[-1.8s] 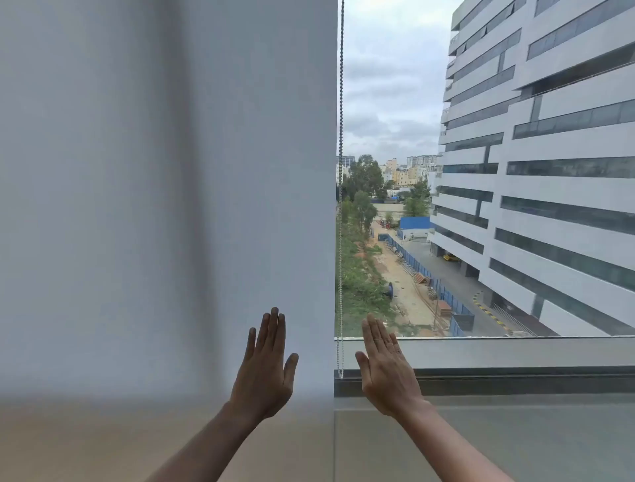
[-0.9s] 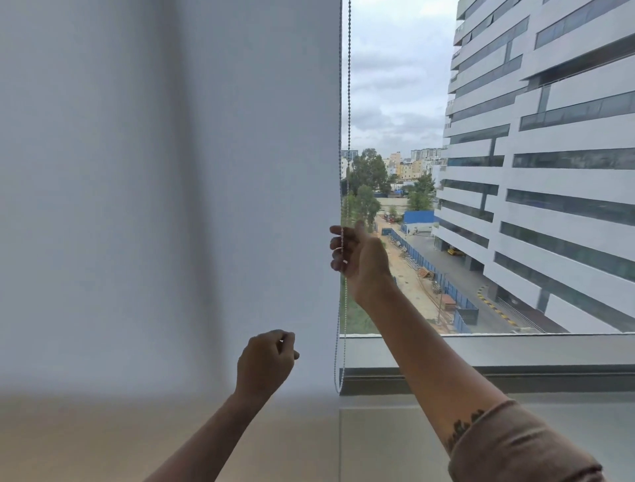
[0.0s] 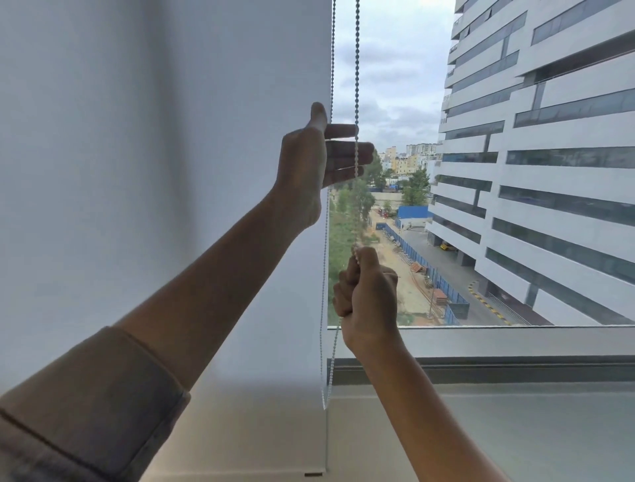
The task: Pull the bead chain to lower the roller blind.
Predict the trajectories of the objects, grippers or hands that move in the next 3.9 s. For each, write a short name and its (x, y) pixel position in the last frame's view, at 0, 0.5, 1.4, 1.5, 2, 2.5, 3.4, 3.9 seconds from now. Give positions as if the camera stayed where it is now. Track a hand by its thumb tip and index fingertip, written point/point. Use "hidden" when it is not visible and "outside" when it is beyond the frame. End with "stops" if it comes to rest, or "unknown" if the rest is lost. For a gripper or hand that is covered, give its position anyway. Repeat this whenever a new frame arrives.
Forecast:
white bead chain: (356, 209) (333, 226) (344, 218) (344, 219) (353, 177) (344, 201) (330, 181) (335, 201)
grey roller blind: (164, 237) (166, 228) (173, 209) (173, 207) (173, 198) (171, 189) (169, 167) (165, 151)
left hand: (315, 116)/(355, 142) (316, 101)/(336, 147) (333, 295)/(337, 343) (334, 303)/(337, 353) (335, 347)/(333, 393) (295, 217)/(328, 233) (315, 186)/(329, 231) (326, 264)/(339, 309)
right hand: (353, 256)/(365, 282) (332, 341)/(347, 367) (359, 163)/(329, 173) (358, 136)/(329, 148) (354, 182)/(363, 200) (341, 263)/(344, 281) (333, 328)/(325, 341) (355, 144)/(325, 155)

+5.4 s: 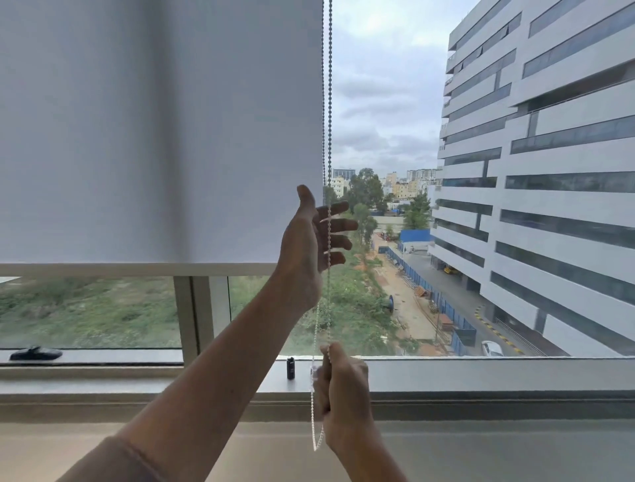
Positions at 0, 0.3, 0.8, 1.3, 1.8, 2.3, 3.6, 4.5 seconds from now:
white bead chain: (328, 234) (322, 212) (324, 228) (324, 222) (344, 190) (329, 220) (320, 218) (334, 203)
grey roller blind: (162, 137) (161, 130) (141, 113) (128, 98) (111, 83) (110, 66) (103, 19) outside
left hand: (302, 190)/(350, 212) (304, 203)/(327, 257) (316, 287)/(329, 332) (322, 344)/(321, 395) (331, 361)/(347, 401) (295, 209)/(330, 232) (314, 310)/(317, 367) (326, 393)/(323, 449)
right hand: (321, 350)/(333, 379) (321, 365)/(331, 399) (342, 255)/(315, 274) (337, 144)/(326, 153) (343, 193)/(352, 212) (323, 285)/(327, 311) (339, 230)/(322, 228) (330, 218)/(329, 231)

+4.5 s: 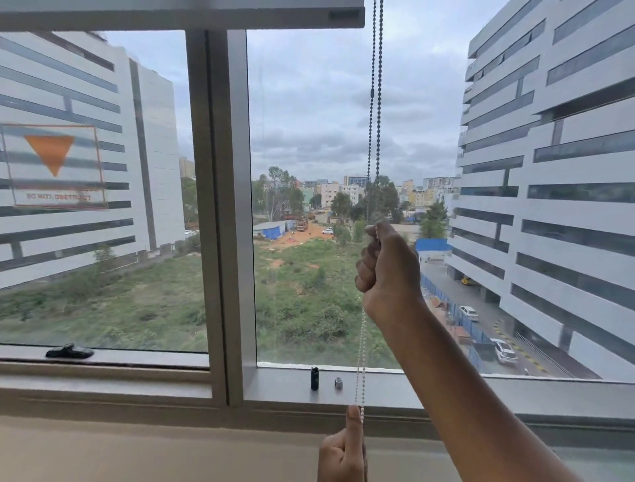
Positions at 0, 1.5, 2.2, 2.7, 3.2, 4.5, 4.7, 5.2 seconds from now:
white bead chain: (374, 214) (352, 198) (366, 224) (366, 226) (372, 228) (364, 210) (363, 211) (367, 227)
left hand: (361, 408)/(359, 468) (346, 212)/(352, 269) (373, 339)/(358, 396) (361, 388)/(349, 441) (342, 399)/(365, 453) (355, 185)/(369, 238) (358, 191)/(392, 223) (363, 223)/(371, 249)
right hand: (371, 230)/(373, 243) (336, 380)/(354, 421) (373, 246)/(352, 252) (364, 219)/(359, 219) (367, 245)/(373, 269) (351, 357)/(364, 386) (351, 362)/(361, 395) (371, 364)/(364, 403)

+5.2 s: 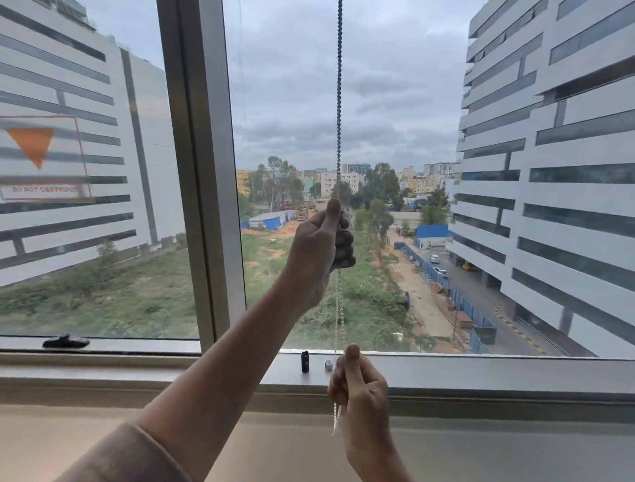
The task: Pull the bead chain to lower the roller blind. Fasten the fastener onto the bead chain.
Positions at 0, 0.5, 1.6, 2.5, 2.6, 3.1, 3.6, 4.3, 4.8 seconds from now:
white bead chain: (339, 209) (348, 233) (347, 256) (371, 267) (371, 267) (378, 314) (386, 317) (369, 309) (369, 308)
black fastener body: (305, 361) (305, 361) (305, 361) (313, 363) (314, 368) (316, 381) (319, 376) (323, 373) (313, 378)
left hand: (336, 205)/(343, 230) (349, 264)/(362, 271) (309, 362)/(299, 349) (313, 370)/(315, 361) (316, 374)/(318, 362) (320, 391)/(319, 368) (325, 383)/(323, 362) (329, 375)/(328, 360) (317, 385)/(315, 367)
right hand: (347, 343)/(339, 380) (345, 402)/(338, 410) (341, 398)/(333, 393) (337, 389)/(328, 377) (336, 390)/(328, 377) (330, 383)/(321, 373) (334, 381)/(326, 371) (335, 392)/(329, 370) (343, 375)/(341, 363)

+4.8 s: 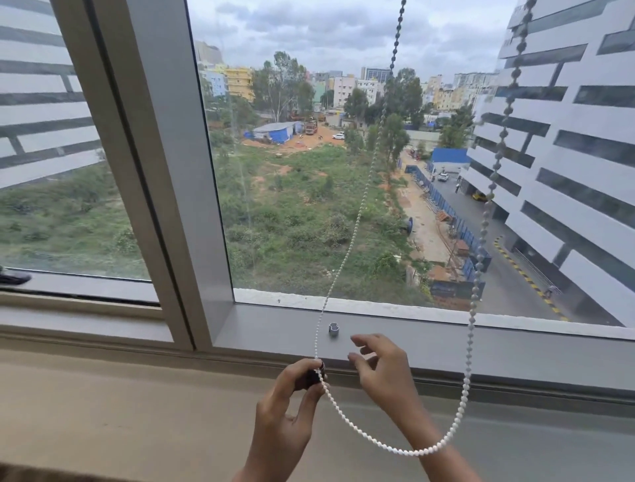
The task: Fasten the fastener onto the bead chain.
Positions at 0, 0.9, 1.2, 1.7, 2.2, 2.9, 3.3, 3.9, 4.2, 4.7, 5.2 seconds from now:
white bead chain: (407, 278) (378, 267) (390, 269) (404, 272) (408, 271) (408, 277) (409, 281) (395, 283) (395, 285) (377, 255) (362, 234)
black fastener body: (313, 377) (290, 369) (301, 366) (319, 360) (316, 363) (312, 384) (313, 392) (304, 394) (307, 393) (320, 397) (330, 406)
small translucent fastener cap: (333, 330) (331, 324) (334, 325) (326, 337) (319, 346) (317, 372) (315, 385) (307, 383) (310, 379) (325, 382) (332, 395)
left hand: (319, 384)/(317, 363) (299, 377)/(291, 355) (309, 374)/(301, 352) (324, 373)/(315, 344) (324, 375)/(304, 338) (321, 391)/(301, 345) (322, 399)/(302, 354) (313, 398)/(293, 356) (312, 397)/(293, 356) (324, 408)/(328, 384) (330, 417)/(336, 398)
right hand: (353, 355)/(352, 339) (334, 330)/(329, 320) (336, 334)/(336, 318) (332, 344)/(327, 325) (332, 346)/(320, 330) (331, 360)/(312, 352) (328, 371)/(312, 366) (319, 370)/(306, 366) (320, 373)/(311, 364) (345, 391)/(331, 379) (350, 404)/(337, 392)

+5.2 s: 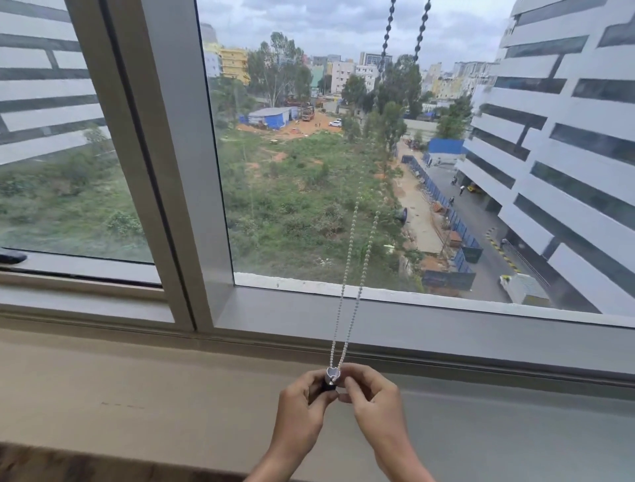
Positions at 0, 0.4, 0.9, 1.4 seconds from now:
white bead chain: (365, 219) (366, 217) (368, 206) (366, 203)
black fastener body: (330, 384) (333, 378) (337, 373) (342, 373)
small translucent fastener cap: (332, 374) (334, 369) (337, 363) (344, 360)
left hand: (330, 395)/(336, 376) (334, 388)/(338, 370) (336, 382)/(340, 362) (340, 383)/(342, 360)

